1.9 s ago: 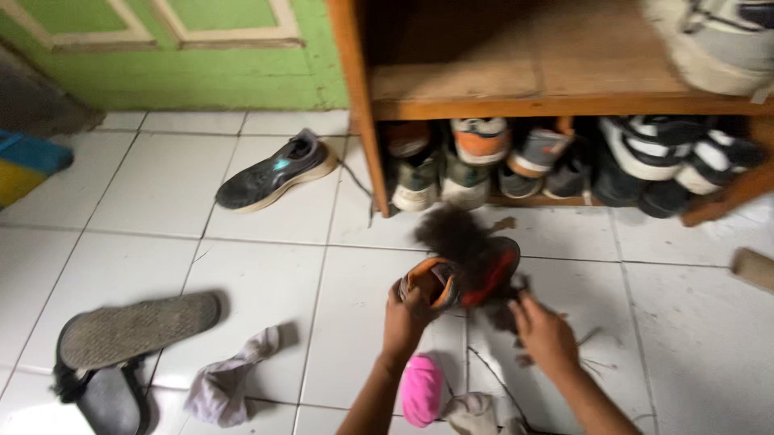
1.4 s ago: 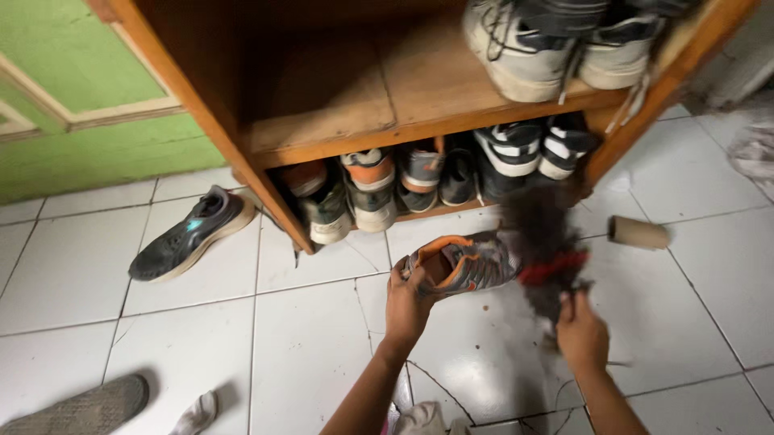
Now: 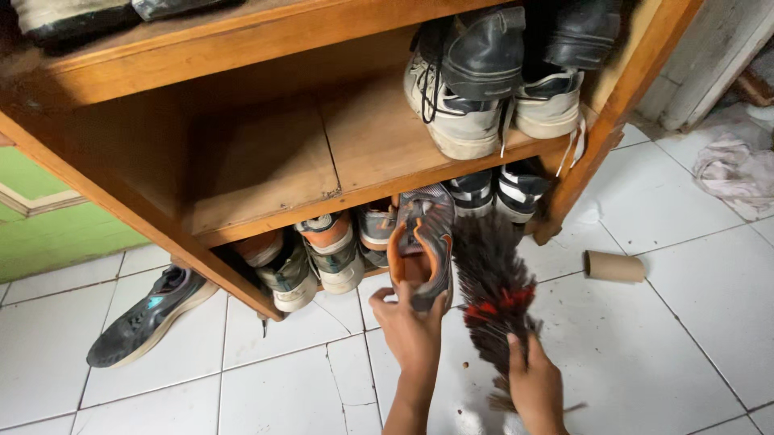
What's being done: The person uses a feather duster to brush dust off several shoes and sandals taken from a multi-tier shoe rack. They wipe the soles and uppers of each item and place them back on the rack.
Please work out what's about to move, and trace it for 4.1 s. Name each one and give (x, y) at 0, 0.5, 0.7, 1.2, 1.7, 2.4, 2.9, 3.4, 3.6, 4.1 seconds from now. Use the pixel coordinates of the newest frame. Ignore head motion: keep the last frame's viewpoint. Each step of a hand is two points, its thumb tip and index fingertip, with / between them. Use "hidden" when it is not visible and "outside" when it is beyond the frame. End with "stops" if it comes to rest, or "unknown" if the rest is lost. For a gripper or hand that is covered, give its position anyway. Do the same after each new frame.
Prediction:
dark feather duster with red band: (498, 300) (456, 273) (463, 304) outside outside outside (692, 331) (545, 322) (533, 297) hidden
gray and orange sneaker: (422, 248) (421, 221) (421, 224) (429, 228) stops
beige strappy sandal: hidden hidden hidden outside outside (663, 393) (483, 312) (380, 348) (363, 333) hidden
beige strappy sandal: hidden hidden hidden outside outside outside (593, 365) hidden hidden hidden
left hand: (442, 295)/(412, 283) (425, 226)/(412, 202) (425, 233)/(410, 202) outside outside outside/(591, 363) (450, 387)/(435, 341) outside/(264, 371) outside/(274, 388) unknown
right hand: (510, 336)/(516, 331) (462, 301)/(469, 296) (483, 339)/(486, 342) outside outside outside (620, 353)/(625, 357) (493, 378)/(475, 394) (484, 365)/(465, 398) unknown

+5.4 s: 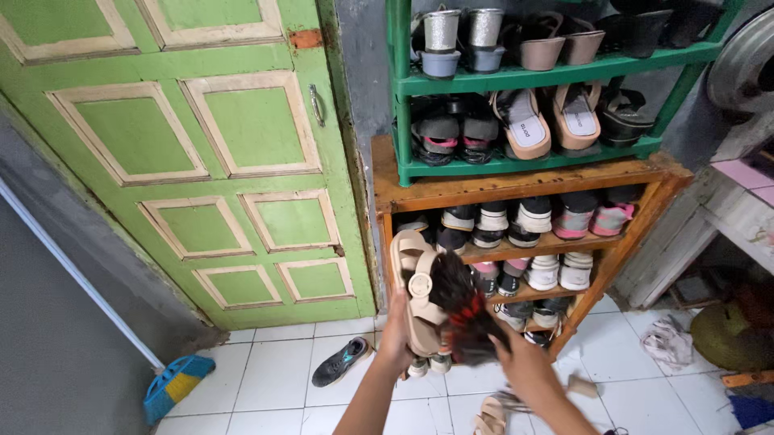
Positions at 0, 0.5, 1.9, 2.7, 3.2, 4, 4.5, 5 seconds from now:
dark feather duster with red band: (466, 312) (523, 305) (454, 316) (397, 162) (374, 178) (392, 180) stops
beige strappy sandal: (416, 290) (385, 295) (359, 299) (369, 307) (365, 276) (658, 194) (703, 114) (672, 107)
left hand: (399, 292)/(421, 287) (360, 297)/(390, 293) (337, 304)/(354, 292) (340, 309)/(363, 293) (337, 280)/(362, 262) (607, 201)/(623, 202) (651, 108)/(622, 93) (666, 116)/(628, 96)
right hand: (492, 343)/(494, 320) (553, 321)/(554, 311) (481, 335)/(480, 328) (420, 193)/(406, 173) (395, 219)/(391, 184) (650, 222)/(636, 229) (699, 127)/(696, 145) (703, 80)/(677, 109)

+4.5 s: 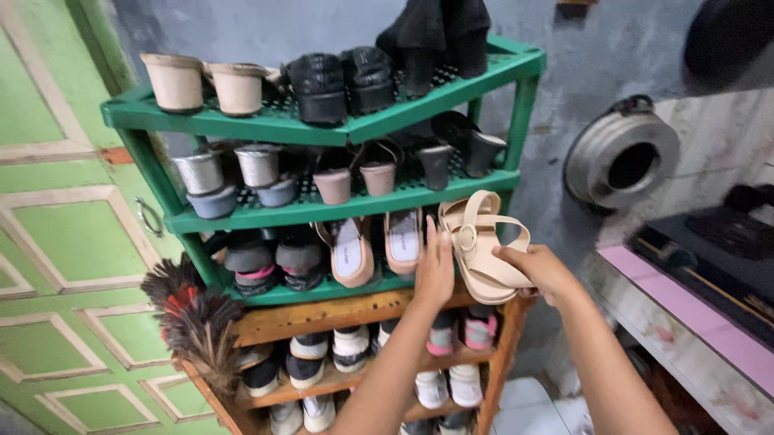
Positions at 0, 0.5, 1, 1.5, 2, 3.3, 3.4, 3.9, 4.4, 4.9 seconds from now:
beige strappy sandal: (484, 248) (471, 233) (457, 227) (458, 235) stops
left hand: (446, 236)/(427, 216) (454, 247)/(427, 222) (455, 250)/(425, 225) (392, 340)/(387, 316) outside outside outside outside outside outside
right hand: (498, 252)/(503, 268) (501, 203)/(494, 224) (471, 227)/(486, 195) (423, 322)/(441, 304) outside outside outside outside outside outside

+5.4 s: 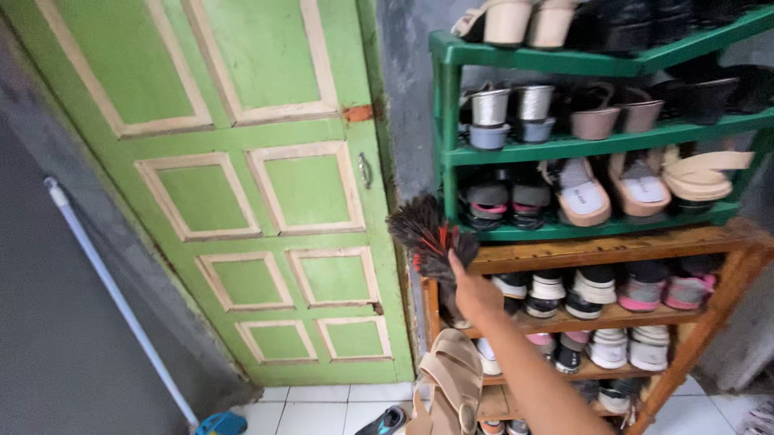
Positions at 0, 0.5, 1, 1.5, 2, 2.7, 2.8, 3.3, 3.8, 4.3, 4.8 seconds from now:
dark feather duster with red band: (433, 245) (534, 364) (618, 376) (623, 328) (444, 308) (429, 249) stops
beige strappy sandal: (445, 387) (512, 427) outside (537, 387) (428, 380) (435, 291) (463, 277) (595, 233) (561, 204) (554, 198) (543, 183)
left hand: (439, 368)/(472, 372) (495, 381)/(536, 391) (568, 420)/outside (512, 406)/(551, 418) (409, 386)/(443, 381) (417, 315)/(457, 315) (447, 304)/(482, 304) (521, 228)/(522, 234) (517, 186)/(493, 169) (514, 182)/(483, 173) (552, 207)/(503, 170)
right hand: (456, 283)/(450, 248) (598, 432)/(594, 405) outside/(712, 410) (683, 397)/(680, 380) (506, 334)/(497, 313) (477, 261)/(492, 243) (494, 284)/(500, 274) (611, 267)/(605, 257) (580, 209)/(568, 216) (563, 197)/(562, 201) (558, 205)/(560, 193)

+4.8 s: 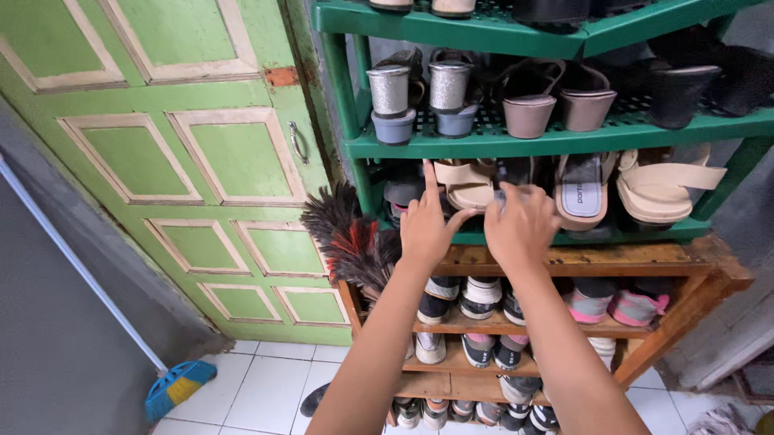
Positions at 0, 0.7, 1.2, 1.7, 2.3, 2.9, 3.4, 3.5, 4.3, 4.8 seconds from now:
beige strappy sandal: (659, 187) (659, 187) (655, 190) (701, 230) (449, 247) (424, 218) (401, 189) (403, 184) stops
left hand: (474, 213)/(421, 162) (511, 232)/(470, 188) (639, 263)/(635, 214) (640, 240)/(648, 208) (354, 215)/(370, 193) (354, 193)/(340, 176) (369, 187)/(343, 165) (379, 191)/(345, 166) (397, 198)/(370, 172) (394, 208)/(369, 174)
right hand: (491, 208)/(498, 191) (617, 201)/(676, 179) (676, 206)/(674, 219) (725, 282)/(714, 267) (488, 312)/(477, 292) (442, 248)/(434, 244) (409, 196)/(407, 191) (411, 187)/(406, 183) (408, 192)/(423, 163) (393, 207)/(405, 177)

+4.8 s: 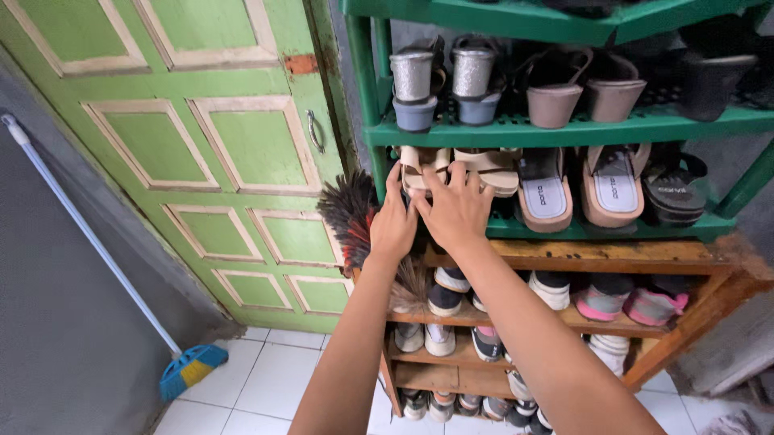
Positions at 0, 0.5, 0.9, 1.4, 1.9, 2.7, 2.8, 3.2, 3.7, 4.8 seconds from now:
dark feather duster with red band: (359, 230) (359, 230) (380, 224) (311, 338) (316, 386) (354, 353) (357, 355) (356, 356) (326, 371) (370, 405)
beige strappy sandal: (424, 169) (423, 148) stops
black sneaker with teal accent: (344, 365) (344, 365) (344, 365) (344, 365) (344, 365) (344, 365) (337, 370) (334, 373) (299, 389) outside
left hand: (416, 196)/(392, 161) (427, 176)/(387, 144) (369, 244)/(358, 221) (268, 357)/(285, 347) (281, 424)/(282, 423) (351, 368)/(351, 351) (354, 368)/(355, 358) (330, 392)/(338, 387) (300, 416)/(293, 405) outside
right hand: (416, 195)/(429, 165) (435, 206)/(452, 176) (398, 282)/(407, 236) (317, 367)/(335, 350) (312, 415)/(334, 409) (354, 377)/(368, 367) (355, 379)/(370, 368) (346, 383)/(367, 374) (317, 418)/(335, 399) outside

